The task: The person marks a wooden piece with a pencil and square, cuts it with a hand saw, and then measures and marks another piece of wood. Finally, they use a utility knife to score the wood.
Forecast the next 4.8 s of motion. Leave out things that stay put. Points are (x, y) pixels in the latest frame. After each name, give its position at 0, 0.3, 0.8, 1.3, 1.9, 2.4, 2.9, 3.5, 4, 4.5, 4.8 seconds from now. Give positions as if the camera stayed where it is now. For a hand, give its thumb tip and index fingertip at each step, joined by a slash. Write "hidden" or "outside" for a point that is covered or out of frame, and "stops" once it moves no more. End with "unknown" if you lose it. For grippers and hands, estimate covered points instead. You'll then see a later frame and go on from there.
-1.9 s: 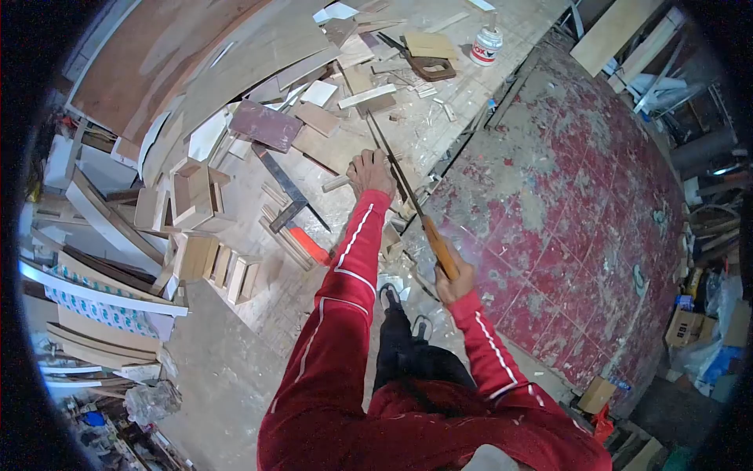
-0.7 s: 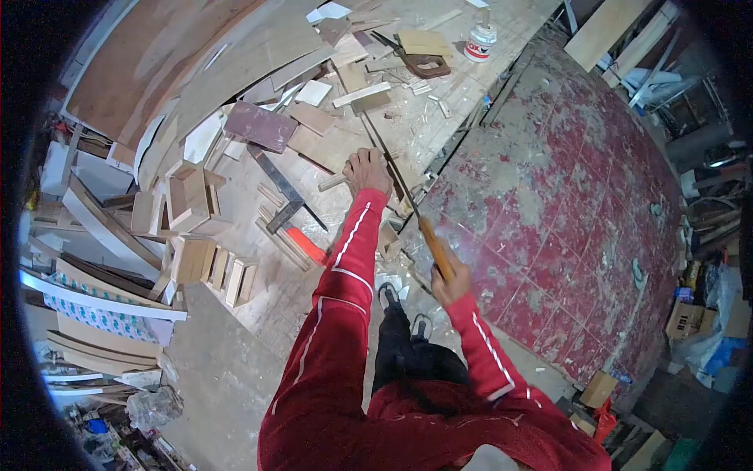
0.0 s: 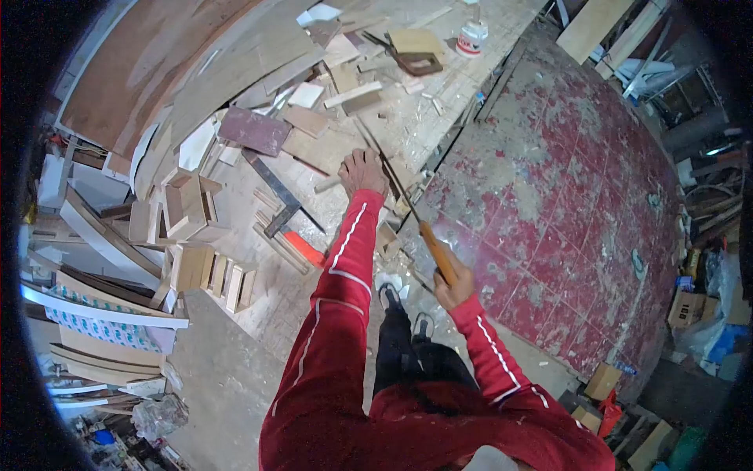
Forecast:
hand saw with orange wooden handle: (411, 207) (412, 207) (426, 227) (417, 210) (427, 232) (416, 210) (417, 210) (430, 236) (417, 200) (432, 235) (430, 233)
right hand: (443, 274)/(442, 244) (444, 271)/(442, 241) (451, 286)/(455, 260) (446, 275)/(447, 245) (451, 292)/(454, 263) (441, 271)/(445, 242) (446, 269)/(446, 240) (452, 289)/(454, 260) (443, 265)/(443, 234) (458, 294)/(460, 269) (454, 291)/(456, 267)

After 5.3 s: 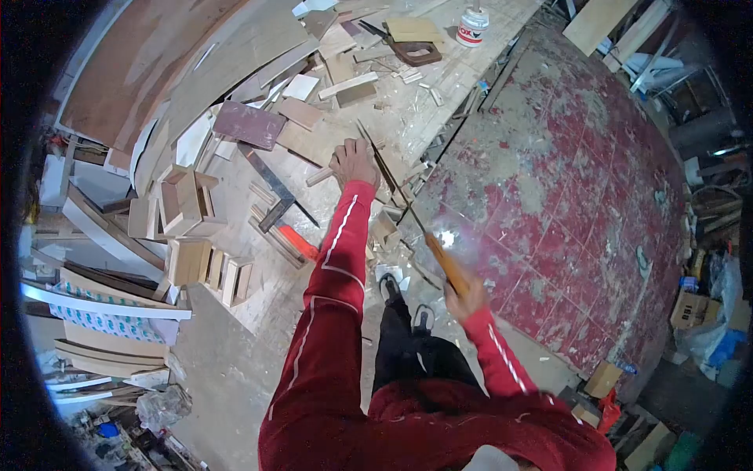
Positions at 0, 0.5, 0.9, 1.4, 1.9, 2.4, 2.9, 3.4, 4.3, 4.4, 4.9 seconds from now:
hand saw with orange wooden handle: (416, 219) (408, 200) (418, 184) (380, 152) (357, 131) (351, 129) stops
narrow wooden strip: (324, 175) (324, 175) (315, 188) (319, 200) (287, 198) (256, 198) (267, 218) (290, 239) (267, 290) (269, 293) (273, 340)
red utility knife: (296, 241) (296, 241) (296, 241) (296, 241) (296, 241) (296, 241) (296, 241) (294, 239) (292, 236) (294, 234) (317, 278)
left hand: (367, 160)/(365, 144) (366, 158)/(363, 143) (354, 158)/(349, 146) (295, 162)/(303, 154) (279, 168)/(273, 152) (258, 178)/(245, 170) (258, 189)/(248, 172) (266, 211)/(262, 204) (272, 285)/(263, 278) (270, 292)/(262, 283) (288, 306)/(282, 296)
right hand: (447, 277)/(445, 250) (444, 261)/(438, 231) (445, 253)/(451, 227) (403, 218)/(406, 190) (376, 197)/(371, 160) (348, 198)/(358, 155) (347, 195)/(352, 159) (306, 252)/(306, 254) (300, 253)/(304, 232) (305, 252)/(308, 232) (322, 285)/(332, 285)

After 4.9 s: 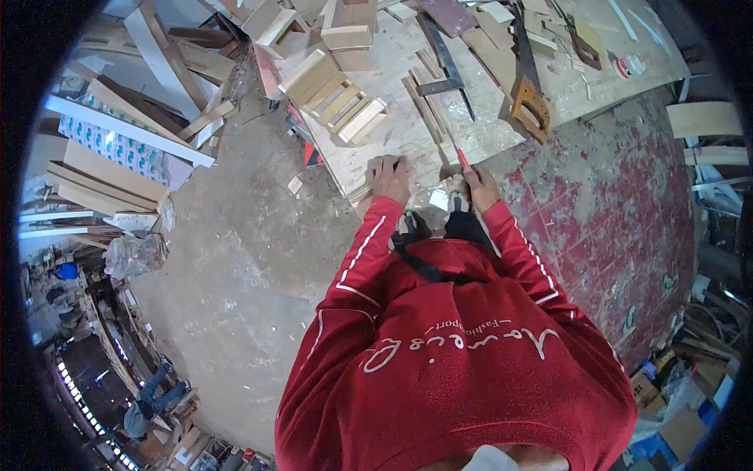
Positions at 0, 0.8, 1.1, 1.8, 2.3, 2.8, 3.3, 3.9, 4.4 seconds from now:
narrow wooden strip: (367, 200) (358, 202) (376, 204) (388, 196) stops
red utility knife: (462, 160) (442, 192) (471, 191) (462, 193) stops
left hand: (406, 173)/(404, 160) (400, 185)/(398, 173) (414, 185)/(415, 174) (430, 186)/(430, 175) (426, 179)/(425, 168) (424, 173)/(424, 167) (424, 177)/(422, 169) (424, 178)/(424, 170) (425, 181)/(428, 175)
right hand: (465, 168)/(463, 174) (440, 198)/(441, 199) (465, 196)/(461, 201) (455, 197)/(459, 198) (448, 192)/(453, 192) (446, 193)/(451, 193) stops

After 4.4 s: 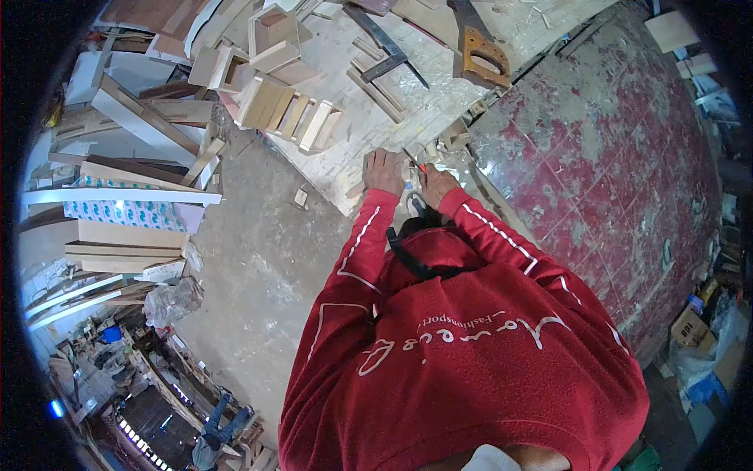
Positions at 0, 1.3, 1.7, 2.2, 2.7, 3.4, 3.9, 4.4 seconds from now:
narrow wooden strip: (360, 187) (346, 140) (344, 128) (348, 129) (402, 106) (397, 105) (394, 94) (394, 110)
red utility knife: (420, 167) (359, 134) (400, 149) stops
metal try square: (387, 42) (387, 42) (387, 45) (390, 39) (368, 58) (355, 66) stops
left hand: (397, 163)/(399, 157) (357, 133)/(343, 117) (354, 118)/(341, 111) (356, 119)/(354, 115) (395, 77)/(396, 72) (394, 83)/(395, 72) stops
right hand: (418, 174)/(426, 173) (379, 126)/(397, 118) (381, 64)/(402, 74) (389, 61)/(394, 67) (416, 79)/(418, 78) (405, 86)/(419, 92) (405, 88)/(422, 96) (402, 91)/(416, 94)

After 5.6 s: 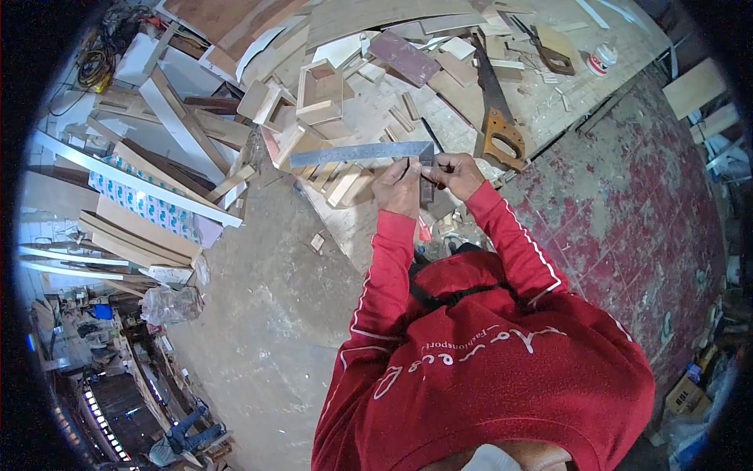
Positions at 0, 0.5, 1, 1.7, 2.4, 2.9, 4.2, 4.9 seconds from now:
narrow wooden strip: (415, 179) (414, 178) (415, 177) (386, 214) (354, 255) (357, 255) stops
red utility knife: (422, 231) (422, 231) (422, 231) (422, 231) (392, 201) (408, 236) (406, 242) (408, 245)
metal try square: (382, 150) (381, 150) (383, 150) (438, 134) stops
left hand: (417, 166)/(417, 157) (415, 167)/(412, 158) (415, 167)/(413, 158) (399, 205)/(395, 200) (388, 228)/(383, 220) (395, 238)/(394, 229) stops
right hand: (424, 172)/(434, 178) (424, 171)/(433, 180) (422, 174)/(429, 182) (452, 157)/(464, 167) (413, 223)/(419, 203) (418, 243)/(426, 239) (413, 253)/(420, 247) (412, 252)/(419, 249)

